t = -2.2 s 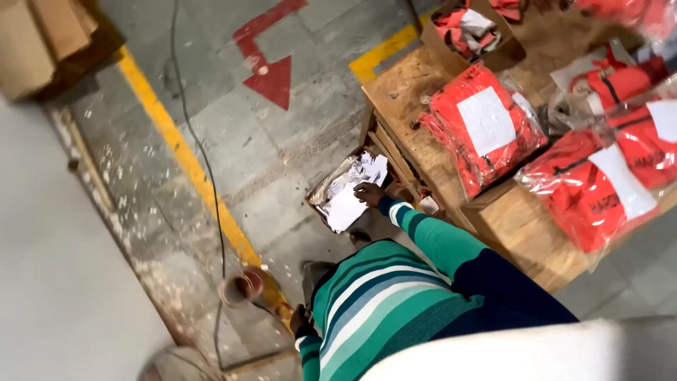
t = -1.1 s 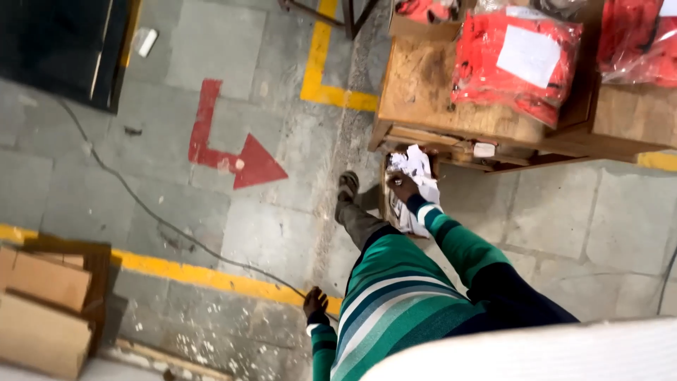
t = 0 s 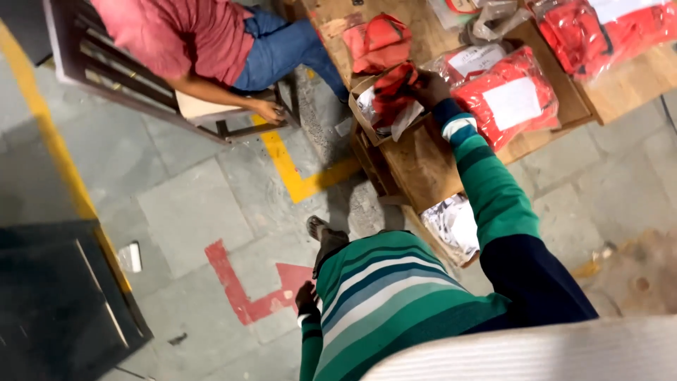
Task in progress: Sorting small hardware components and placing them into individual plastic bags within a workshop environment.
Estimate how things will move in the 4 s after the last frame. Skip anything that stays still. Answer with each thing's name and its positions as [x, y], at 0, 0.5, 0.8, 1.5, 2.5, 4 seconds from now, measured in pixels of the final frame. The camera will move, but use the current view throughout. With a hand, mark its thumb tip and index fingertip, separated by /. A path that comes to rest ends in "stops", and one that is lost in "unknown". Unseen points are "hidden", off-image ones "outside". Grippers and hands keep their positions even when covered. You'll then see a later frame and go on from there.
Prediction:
red fabric pouch with strap: [396, 93] [409, 98] [400, 89] [402, 73] [407, 95] outside
left hand: [307, 277]/[312, 278] [256, 229]/[260, 227] [297, 198]/[299, 196] [351, 142]/[354, 144] [371, 126]/[365, 128] [350, 37]/[342, 41]
right hand: [410, 82]/[411, 69] [428, 93]/[427, 63] [427, 83]/[430, 53] [395, 126]/[386, 103] [393, 120]/[392, 98] [438, 140]/[445, 126]

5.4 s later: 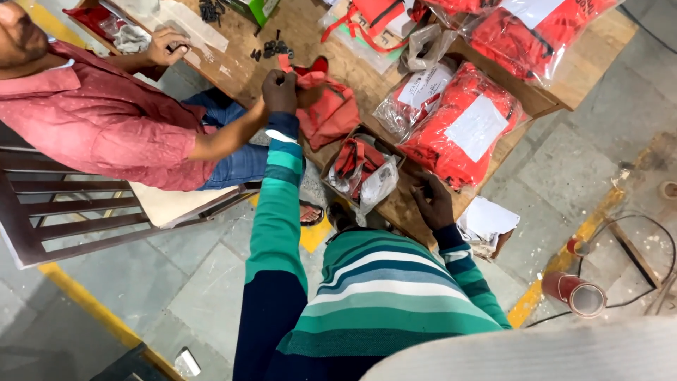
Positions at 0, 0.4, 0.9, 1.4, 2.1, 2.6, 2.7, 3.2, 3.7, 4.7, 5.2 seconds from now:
red fabric pouch with strap: [308, 77] [308, 92] stops
red fabric pouch with black trim: [358, 159] [350, 156] [352, 148] [341, 153] [336, 64] [356, 83] stops
small plastic bag with white label: [379, 185] [379, 185] [379, 185] [379, 185] [379, 185] [376, 190] [368, 182] [410, 149] [451, 158] [435, 120] [426, 97]
crumpled plastic bag with white label: [341, 180] [341, 180] [341, 180] [341, 180] [341, 180] [341, 180] [341, 180] [348, 157] [347, 158] [364, 127] [385, 122]
left hand: [293, 69]/[289, 78] [311, 117]/[311, 117] [308, 173]/[303, 170] [321, 155]/[317, 142] [330, 64]/[318, 41] [344, 160]/[337, 155] [340, 170]/[333, 165] [355, 172]/[349, 168] [355, 172]/[348, 169] [352, 130]/[354, 129] [366, 125]/[369, 116]
right hand: [412, 188]/[417, 174] [357, 157]/[363, 129] [357, 147]/[357, 134] [365, 164]/[366, 143] [429, 191]/[434, 179] [389, 195]/[378, 173] [389, 186]/[380, 172] [427, 151]/[422, 143] [468, 160]/[460, 149] [675, 148]/[669, 131] [447, 135]/[449, 129]

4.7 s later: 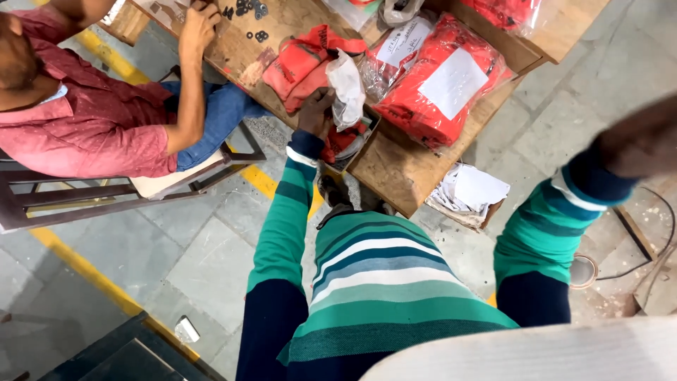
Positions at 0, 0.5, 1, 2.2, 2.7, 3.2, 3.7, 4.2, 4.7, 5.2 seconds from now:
small plastic bag with white label: [405, 71] [392, 45] [373, 93] [371, 112] [382, 123] [387, 141] [366, 139] [360, 145] stops
crumpled plastic bag with white label: [345, 90] [367, 84] [356, 92] [351, 110] [364, 116] [360, 124] [348, 126] [344, 133] stops
left hand: [331, 92]/[333, 91] [346, 87]/[350, 77] [343, 92]/[347, 84] [344, 115]/[354, 99] [354, 121]/[365, 105] [356, 120]/[358, 122] [339, 116]/[359, 118] [343, 127]/[356, 128] [341, 129]/[350, 135] [347, 137]/[353, 139]
right hand: [667, 98]/[661, 79] [421, 88]/[423, 81] [384, 140]/[380, 130] [375, 136]/[372, 119] [378, 140]/[408, 86] [407, 137]/[416, 114] [396, 173]/[385, 164] [384, 180]/[375, 172] [381, 181]/[372, 173] [383, 181]/[371, 177]

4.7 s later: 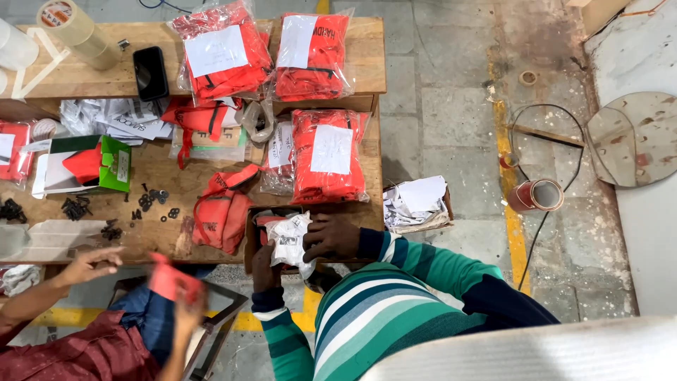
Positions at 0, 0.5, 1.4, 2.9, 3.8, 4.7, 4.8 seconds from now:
crumpled plastic bag with white label: [279, 238] [281, 239] [276, 240] [272, 239] [271, 244] stops
left hand: [269, 243]/[280, 240] [277, 244]/[284, 241] [274, 249]/[279, 244] [265, 251]/[268, 240] [261, 254]/[263, 244] [256, 256]/[256, 242] [256, 256]/[256, 243]
right hand: [319, 262]/[307, 262] [320, 261]/[309, 265] [320, 263]/[308, 266] [321, 257]/[305, 255] [320, 242]/[306, 239] [316, 234]/[306, 230] [317, 234]/[307, 229]

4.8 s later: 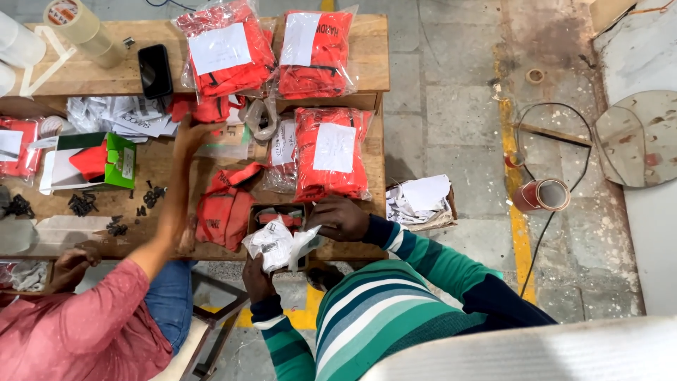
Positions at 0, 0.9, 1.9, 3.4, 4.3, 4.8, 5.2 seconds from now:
right hand: [318, 234]/[308, 229] [321, 230]/[311, 225] [323, 224]/[313, 219] stops

